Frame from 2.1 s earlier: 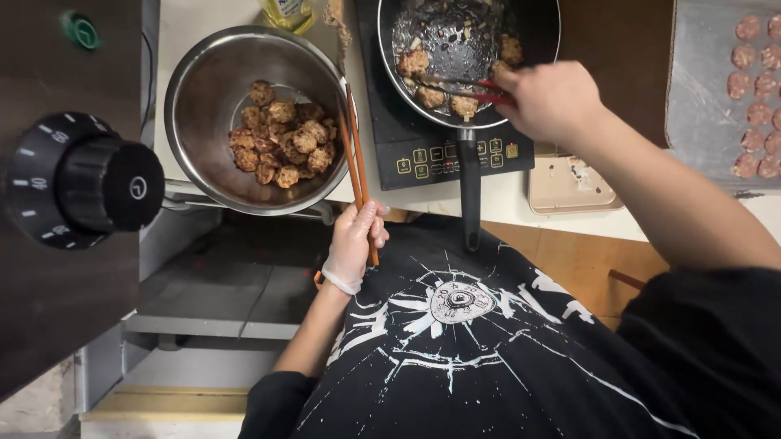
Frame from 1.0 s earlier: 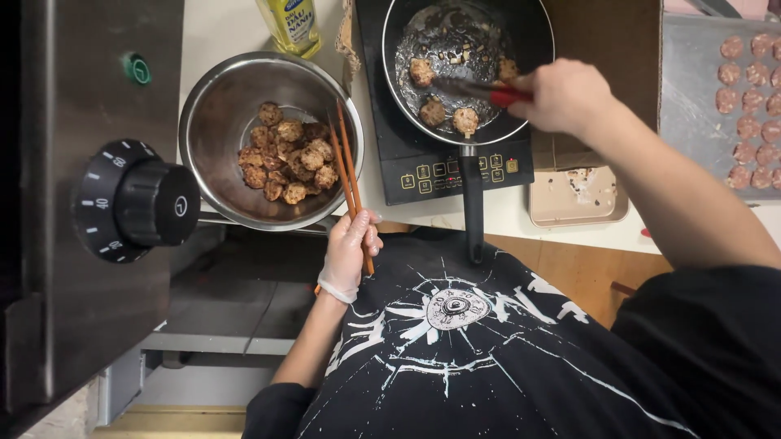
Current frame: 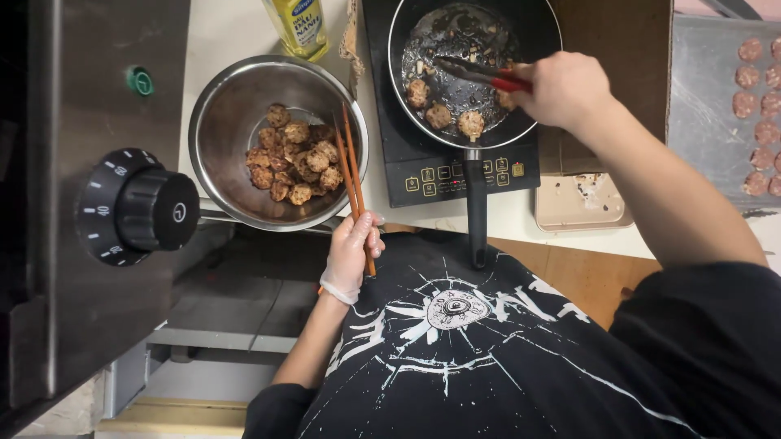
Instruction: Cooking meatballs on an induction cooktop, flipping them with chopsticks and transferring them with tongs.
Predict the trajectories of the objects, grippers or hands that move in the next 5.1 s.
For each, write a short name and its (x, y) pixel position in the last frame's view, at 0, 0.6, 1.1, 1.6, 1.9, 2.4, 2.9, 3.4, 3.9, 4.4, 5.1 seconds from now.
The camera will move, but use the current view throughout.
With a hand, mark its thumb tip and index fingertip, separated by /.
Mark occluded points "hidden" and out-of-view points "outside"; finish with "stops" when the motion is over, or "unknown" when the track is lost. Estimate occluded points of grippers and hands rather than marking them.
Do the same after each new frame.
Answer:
pair of wooden chopsticks: (354, 191) (352, 190) (350, 191) (353, 189) (355, 192) (345, 194) (340, 190) (343, 194) (336, 195) (346, 195) (345, 192)
red-handled tongs with wide steel tips: (491, 77) (470, 77) (513, 60) (517, 62) (506, 53) (512, 73) (494, 91) (489, 46) (500, 108) (534, 55) (507, 70)
left hand: (365, 216)/(379, 225) (363, 213)/(377, 222) (360, 213)/(374, 223) (363, 213)/(376, 223) (364, 216)/(377, 226) (358, 216)/(371, 226) (352, 213)/(366, 222) (355, 215)/(370, 224) (347, 216)/(362, 223) (355, 216)/(368, 226) (353, 215)/(367, 224)
right hand: (504, 102)/(514, 77) (488, 96)/(492, 75) (524, 80)/(540, 69) (536, 83)/(551, 80) (529, 73)/(533, 72) (538, 78)/(542, 72) (515, 97)/(522, 89) (510, 79)/(519, 69) (519, 120)/(526, 111) (550, 76)/(565, 73) (509, 93)/(538, 97)

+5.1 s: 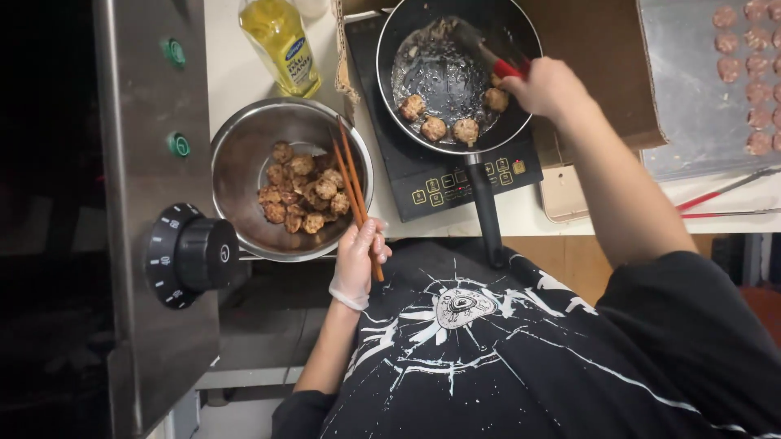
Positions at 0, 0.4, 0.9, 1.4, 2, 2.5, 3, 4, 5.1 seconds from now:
pair of wooden chopsticks: (356, 200) (350, 200) (348, 203) (344, 202) (358, 203) (438, 194) (460, 194) (546, 158) (568, 163)
red-handled tongs with wide steel tips: (500, 61) (456, 71) (453, 80) (439, 74) (470, 79) (707, 58) (613, 149) (636, 172) (643, 160)
left hand: (367, 221)/(381, 229) (363, 221)/(377, 229) (359, 223)/(373, 230) (356, 223)/(371, 231) (372, 223)/(385, 231) (450, 218)/(460, 226) (477, 224)/(488, 232) (548, 172)/(531, 182) (563, 184)/(561, 200)
right hand: (505, 83)/(534, 83) (458, 97)/(487, 78) (454, 106)/(487, 87) (445, 103)/(463, 80) (476, 105)/(483, 86) (709, 89)/(696, 58) (616, 174)/(629, 154) (655, 184)/(636, 194) (651, 192)/(667, 160)

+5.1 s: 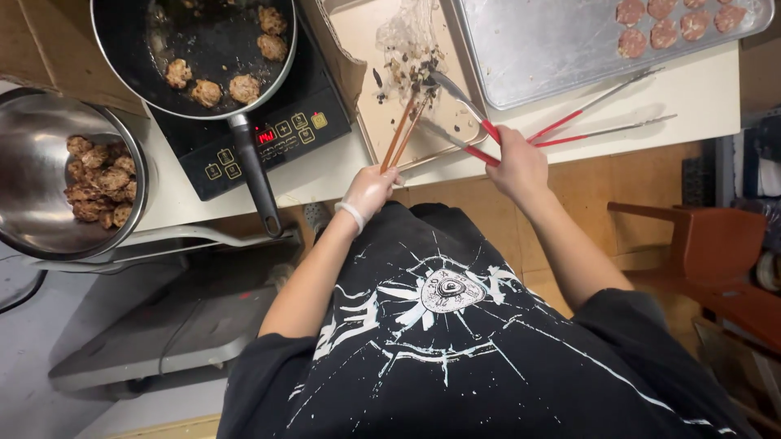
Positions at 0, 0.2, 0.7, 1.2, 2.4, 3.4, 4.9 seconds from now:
pair of wooden chopsticks: (397, 144) (392, 148) (384, 136) (402, 174) (171, 198) (167, 202) (154, 202)
red-handled tongs with wide steel tips: (476, 132) (470, 133) (473, 133) (551, 104) (286, 67) (279, 29) (280, 28)
left hand: (394, 168)/(398, 184) (391, 162)/(387, 175) (380, 161)/(377, 171) (382, 208)/(384, 224) (180, 234)/(203, 244) (174, 235)/(197, 246) (159, 239)/(185, 248)
right hand: (489, 165)/(498, 129) (496, 157)/(494, 126) (501, 163)/(499, 130) (539, 153)/(560, 103) (310, 95)/(308, 64) (307, 52)/(307, 30) (304, 59)/(313, 33)

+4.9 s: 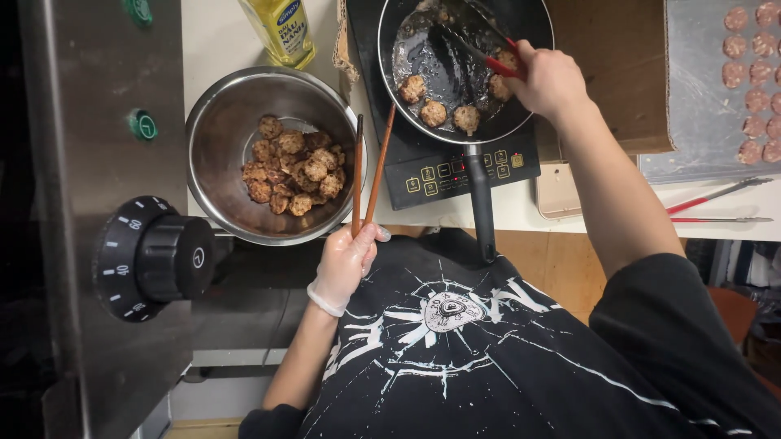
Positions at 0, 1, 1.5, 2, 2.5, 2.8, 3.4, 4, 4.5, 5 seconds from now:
pair of wooden chopsticks: (367, 189) (369, 188) (371, 190) (367, 190) (382, 187) (420, 191) (580, 207) (563, 178) (541, 168) (582, 187)
red-handled tongs with wide steel tips: (494, 51) (480, 61) (465, 50) (450, 57) (494, 58) (640, 108) (630, 185) (644, 189) (648, 195) (647, 199)
left hand: (369, 226)/(382, 239) (374, 224)/(387, 236) (375, 225)/(386, 237) (371, 224)/(384, 236) (383, 221)/(394, 234) (419, 226)/(425, 239) (568, 238)/(564, 254) (556, 196)/(544, 208) (540, 189)/(533, 202) (574, 197)/(580, 212)
right hand: (507, 83)/(526, 62) (485, 91)/(494, 76) (471, 82)/(484, 67) (456, 89)/(470, 70) (497, 94)/(494, 81) (644, 143)/(633, 115) (648, 204)/(627, 210) (669, 207)/(648, 217) (676, 202)/(643, 213) (668, 218)/(647, 222)

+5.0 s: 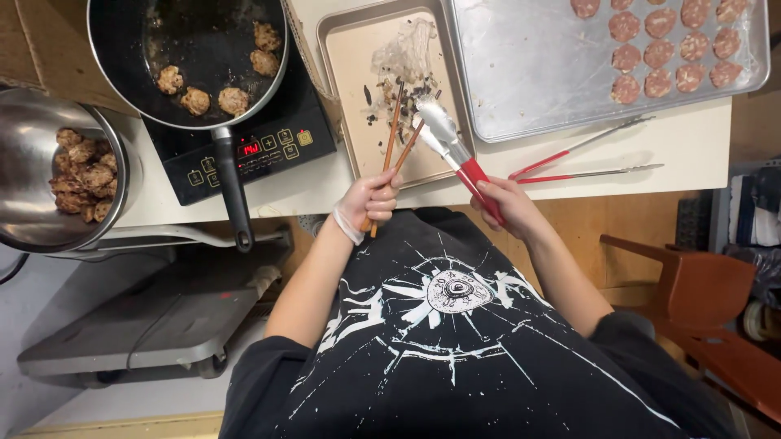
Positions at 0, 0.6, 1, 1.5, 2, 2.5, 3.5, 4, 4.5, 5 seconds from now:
pair of wooden chopsticks: (393, 159) (382, 156) (380, 153) (385, 199) (120, 210) (146, 177) (130, 182) (121, 184) (122, 182) (183, 180)
red-handled tongs with wide steel tips: (463, 163) (480, 156) (480, 151) (539, 111) (258, 74) (297, 30) (242, 45) (234, 53) (232, 60) (320, 68)
left hand: (390, 170)/(392, 184) (384, 170)/(394, 186) (376, 176)/(378, 191) (368, 231)/(371, 252) (145, 227)/(167, 235) (154, 213)/(177, 224) (137, 219)/(162, 229) (129, 218)/(156, 228) (130, 217)/(154, 229) (187, 218)/(205, 231)
right hand: (481, 180)/(470, 187) (483, 191)/(497, 151) (499, 183)/(503, 149) (518, 167)/(536, 135) (285, 122)/(283, 76) (308, 54)/(321, 43) (263, 77)/(271, 47) (255, 82)/(258, 62) (249, 96)/(253, 68) (333, 114)/(338, 92)

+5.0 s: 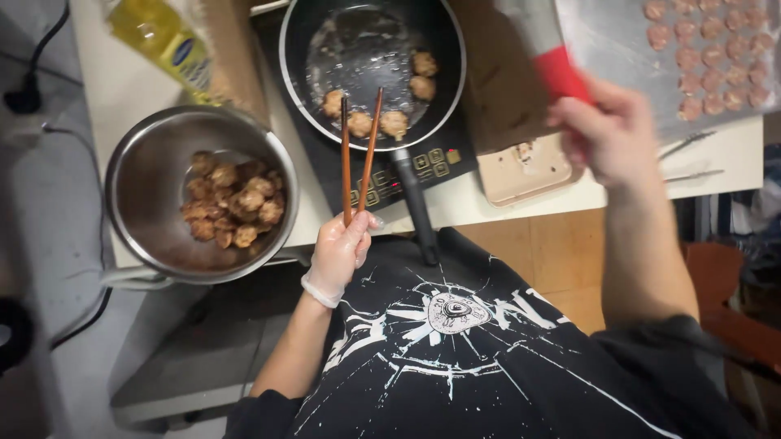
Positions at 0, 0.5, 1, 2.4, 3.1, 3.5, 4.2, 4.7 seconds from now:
pair of wooden chopsticks: (356, 177) (521, 183) (570, 151) (327, 220) (314, 209) (324, 199) stops
red-handled tongs with wide steel tips: (553, 61) (616, 148) (629, 156) (398, 55) (411, 58) (412, 53) (408, 45) (417, 59)
left hand: (362, 215)/(375, 227) (519, 213)/(526, 228) (567, 170)/(567, 188) (341, 242)/(361, 249) (328, 231)/(346, 240) (339, 221)/(357, 230) stops
right hand: (567, 104)/(558, 84) (635, 170)/(620, 180) (664, 175)/(642, 187) (425, 81)/(432, 58) (429, 84)/(431, 68) (432, 78)/(432, 54) (426, 74)/(431, 57) (436, 89)/(446, 68)

